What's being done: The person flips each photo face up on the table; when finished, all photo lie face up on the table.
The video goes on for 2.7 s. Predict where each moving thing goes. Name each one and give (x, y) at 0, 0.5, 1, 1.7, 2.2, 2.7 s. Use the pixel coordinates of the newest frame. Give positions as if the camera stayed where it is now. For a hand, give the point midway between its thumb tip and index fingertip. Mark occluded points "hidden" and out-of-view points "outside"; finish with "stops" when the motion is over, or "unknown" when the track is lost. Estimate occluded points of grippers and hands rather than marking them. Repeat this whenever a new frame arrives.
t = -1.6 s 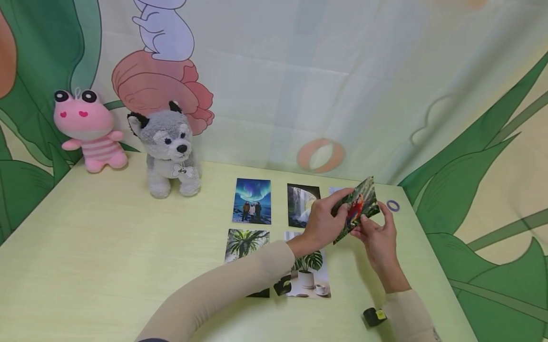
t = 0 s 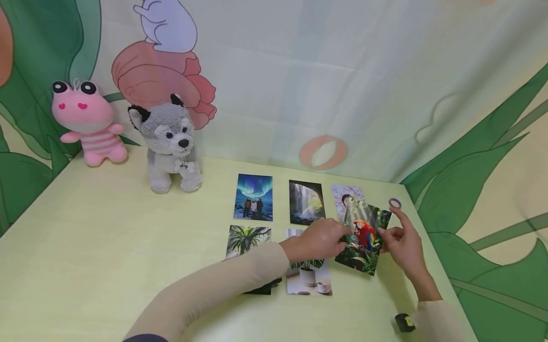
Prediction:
parrot photo: (364, 237) (367, 254) (371, 263) stops
left hand: (343, 235) (350, 259) (355, 274) (351, 279) stops
right hand: (375, 214) (370, 227) (370, 234) (366, 235) stops

